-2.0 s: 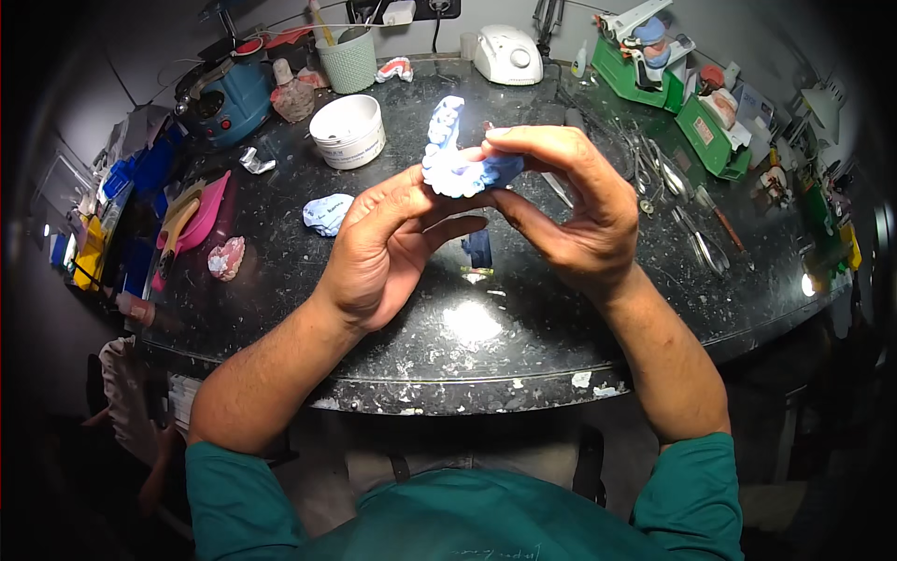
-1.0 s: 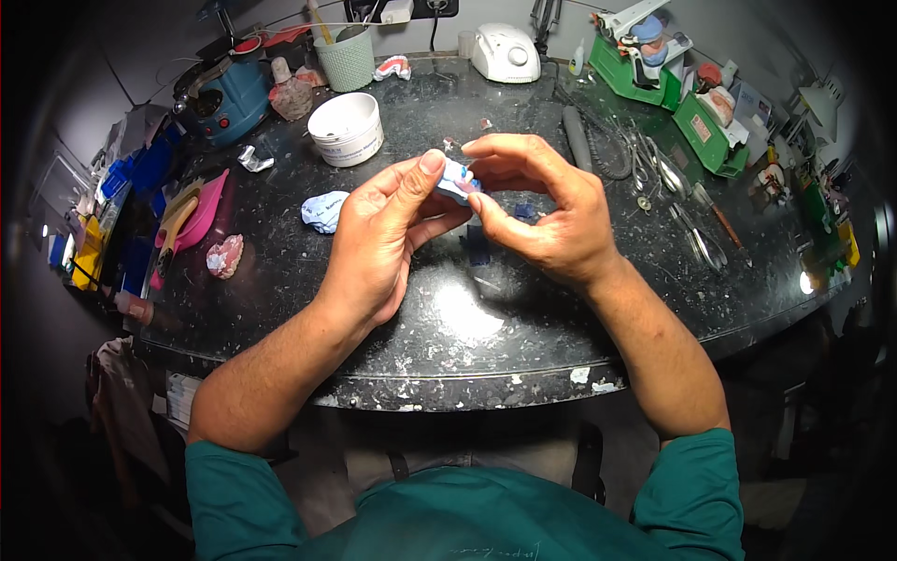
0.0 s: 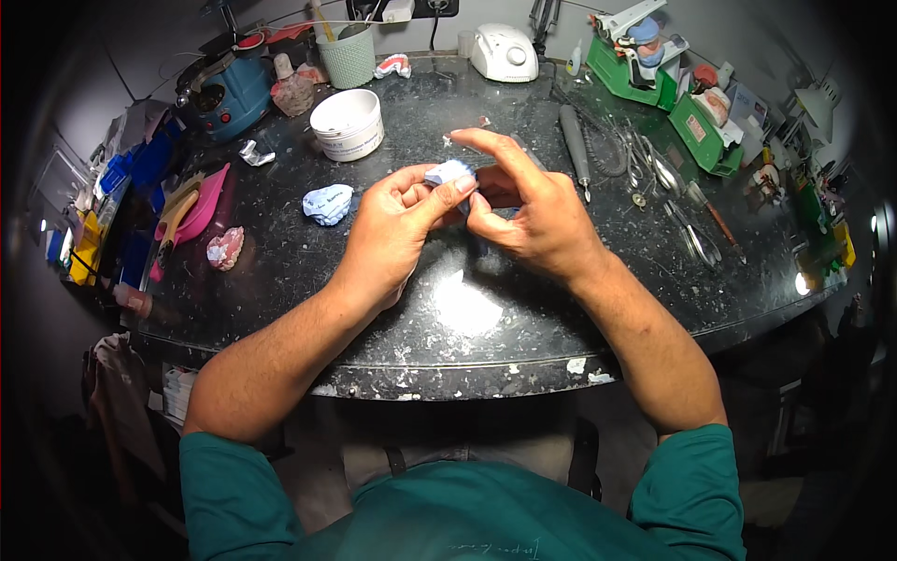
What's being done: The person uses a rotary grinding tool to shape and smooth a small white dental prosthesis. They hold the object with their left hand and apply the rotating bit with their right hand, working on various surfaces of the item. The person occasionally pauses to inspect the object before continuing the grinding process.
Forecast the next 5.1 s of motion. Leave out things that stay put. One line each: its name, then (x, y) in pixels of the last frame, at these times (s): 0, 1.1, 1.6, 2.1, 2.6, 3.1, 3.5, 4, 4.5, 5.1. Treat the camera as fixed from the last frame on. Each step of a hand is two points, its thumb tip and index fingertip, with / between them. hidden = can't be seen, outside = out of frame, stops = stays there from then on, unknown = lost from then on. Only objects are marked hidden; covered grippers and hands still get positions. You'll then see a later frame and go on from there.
light blue dental arch cast: (450, 178) (454, 198) (456, 191) (457, 189) (449, 198) (453, 213) (437, 184) (401, 201) (393, 199) (393, 199)
small pink and white dental prosthesis: hidden (467, 203) (473, 191) (473, 192) (459, 184) (463, 195) (488, 148) (482, 222) stops
grey rotary handpiece: (575, 142) (575, 142) (575, 142) (575, 142) (575, 142) (575, 142) (575, 142) (575, 142) (625, 126) (560, 173)
metal grinding bur: (587, 195) (587, 195) (587, 195) (587, 195) hidden hidden hidden hidden hidden (570, 81)
left hand: (458, 182)/(461, 175) (459, 219)/(456, 162) (472, 219)/(454, 160) (460, 218)/(454, 158) (412, 147)/(475, 210) (429, 158)/(476, 220) (448, 186)/(452, 182) (415, 201)/(415, 176) (534, 220)/(539, 162) (578, 222)/(575, 219)
right hand: (469, 203)/(463, 132) (465, 202)/(478, 153) (468, 196)/(492, 153) (465, 195)/(495, 153) (477, 184)/(480, 158) (469, 202)/(466, 181) (495, 160)/(489, 141) (499, 193)/(502, 176) (625, 97)/(600, 104) (558, 139)/(546, 131)

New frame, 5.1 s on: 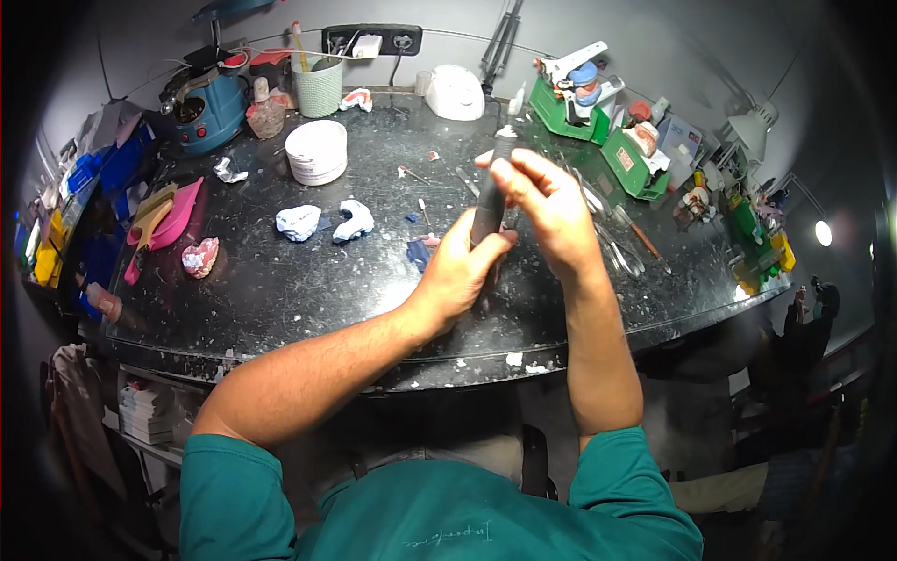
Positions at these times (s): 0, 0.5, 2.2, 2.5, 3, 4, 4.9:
grey rotary handpiece: (492, 196) (475, 212) (487, 214) (486, 213) (490, 219) (484, 216) (584, 282)
mandrel bit with sandpaper strip: (406, 173) (406, 173) (430, 146) (467, 136) (540, 105) (516, 127) (506, 296)
metal grinding bur: (507, 123) (500, 120) hidden hidden (464, 220) stops
left hand: (510, 239)/(507, 237) (511, 259)/(501, 270) (527, 246)/(509, 266) (511, 243)/(492, 263) (508, 247)/(488, 266) (501, 242)/(487, 262) (311, 248)/(320, 112)
right hand: (494, 172)/(485, 165) (485, 199)/(468, 196) (440, 147)/(430, 154) (477, 151)/(462, 132) (541, 121)/(538, 92) (500, 157)/(517, 154) (579, 239)/(548, 244)

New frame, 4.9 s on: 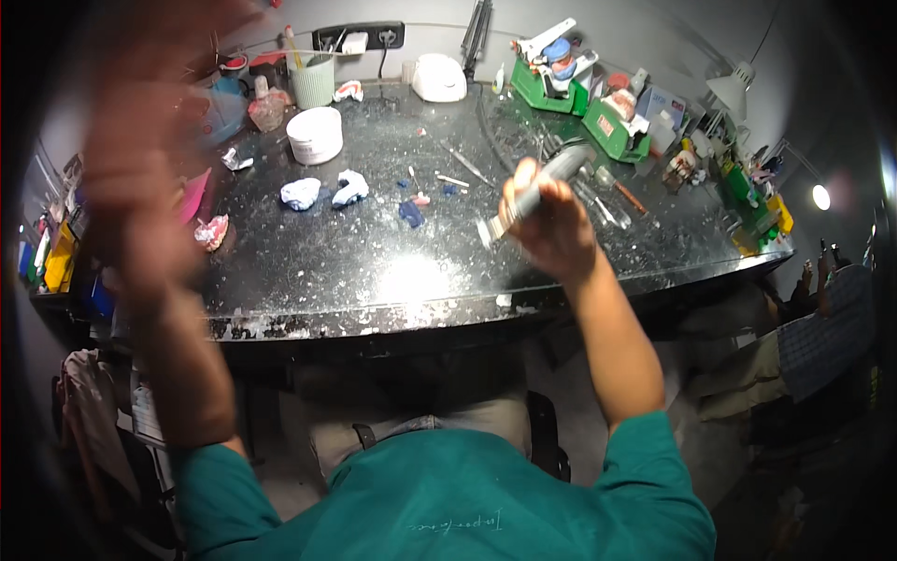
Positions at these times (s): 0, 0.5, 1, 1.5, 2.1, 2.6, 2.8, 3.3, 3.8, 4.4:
small pink and white dental prosthesis: (421, 199) (421, 199) (421, 199) (416, 206) (397, 146) (396, 144) (393, 139) (386, 140) stops
grey rotary handpiece: (538, 188) (515, 158) (497, 135) (478, 155) (467, 171) (486, 163) (462, 186) (456, 199) stops
mandrel bit with sandpaper strip: (485, 233) hidden hidden hidden (410, 97) (413, 97) (387, 126) stops
right hand: (546, 174)/(521, 185) (458, 85)/(451, 86) (442, 108)/(438, 92) (426, 132)/(427, 124) (407, 159)/(418, 129) (427, 147)/(433, 107) (415, 170)/(420, 132) (405, 184)/(414, 150) stops

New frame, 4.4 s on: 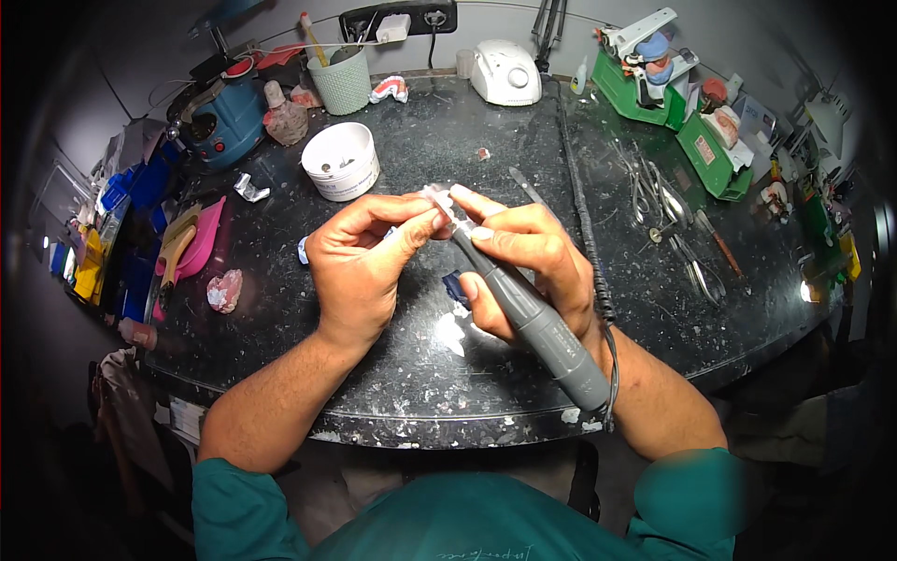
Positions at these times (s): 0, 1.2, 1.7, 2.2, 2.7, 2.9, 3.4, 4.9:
small pink and white dental prosthesis: (439, 201) (438, 201) (437, 199) (438, 197) (436, 196) (436, 195) (433, 197) (464, 212)
grey rotary handpiece: (534, 320) (531, 323) (537, 323) (541, 320) (542, 319) (542, 319) (545, 320) (556, 294)
mandrel bit with sandpaper strip: (433, 195) (431, 201) (436, 198) (441, 190) (442, 189) (443, 187) (441, 192) (492, 132)
left hand: (434, 223)/(428, 208) (429, 221)/(425, 208) (431, 223)/(430, 210) (433, 220)/(431, 209) (432, 222)/(430, 210) (429, 222)/(430, 211) (429, 226)/(427, 207) (438, 226)/(447, 213)
right hand: (463, 281)/(479, 241) (461, 283)/(477, 240) (465, 279)/(485, 237) (467, 280)/(485, 237) (465, 279)/(485, 236) (466, 275)/(486, 234) (470, 278)/(487, 230) (492, 233)/(499, 205)

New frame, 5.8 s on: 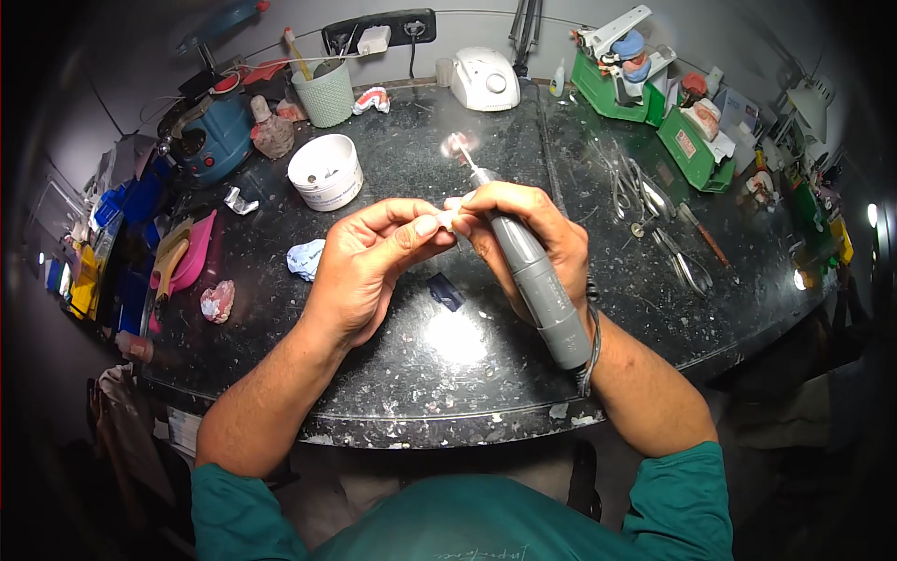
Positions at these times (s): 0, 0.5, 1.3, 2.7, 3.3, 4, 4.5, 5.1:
small pink and white dental prosthesis: (447, 219) (444, 224) (442, 227) (435, 219) (419, 207) stops
grey rotary handpiece: (538, 278) (535, 281) (537, 284) (533, 286) (521, 321) (529, 316) (528, 319) (528, 324)
mandrel bit with sandpaper strip: (460, 146) (454, 147) (445, 153) (454, 145) (418, 210) (422, 206) (421, 207) (412, 215)
left hand: (425, 220)/(441, 215) (427, 225)/(443, 223) (425, 230)/(442, 227) (415, 225)/(418, 203) (406, 216)/(404, 199) (410, 224)/(405, 210) stops
right hand: (467, 226)/(471, 196) (461, 231)/(464, 205) (462, 237)/(468, 210) (452, 243)/(463, 197) (447, 273)/(452, 241) stops

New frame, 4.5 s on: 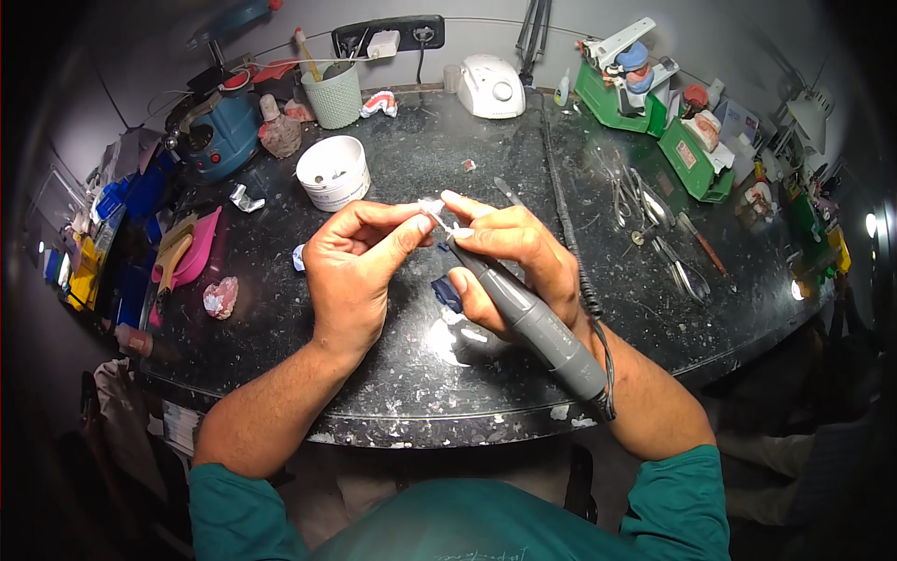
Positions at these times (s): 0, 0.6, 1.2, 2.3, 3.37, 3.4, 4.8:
small pink and white dental prosthesis: (430, 209) (426, 210) (428, 206) (426, 207) (446, 228) (445, 228) (435, 228)
grey rotary handpiece: (533, 320) (533, 325) (533, 323) (530, 324) (530, 298) (529, 298) (541, 320)
mandrel bit with sandpaper strip: (432, 209) (423, 216) (429, 209) (428, 210) (467, 159) (466, 159) (425, 216)
left hand: (418, 224)/(413, 211) (417, 220)/(415, 210) (413, 219)/(410, 205) (413, 221)/(408, 205) (425, 224)/(438, 201) (427, 228)/(440, 203) (427, 232)/(421, 201)
right hand: (455, 278)/(462, 241) (455, 279)/(464, 242) (456, 278)/(466, 241) (455, 277)/(465, 239) (457, 245)/(465, 214) (457, 245)/(465, 213) (459, 278)/(467, 241)

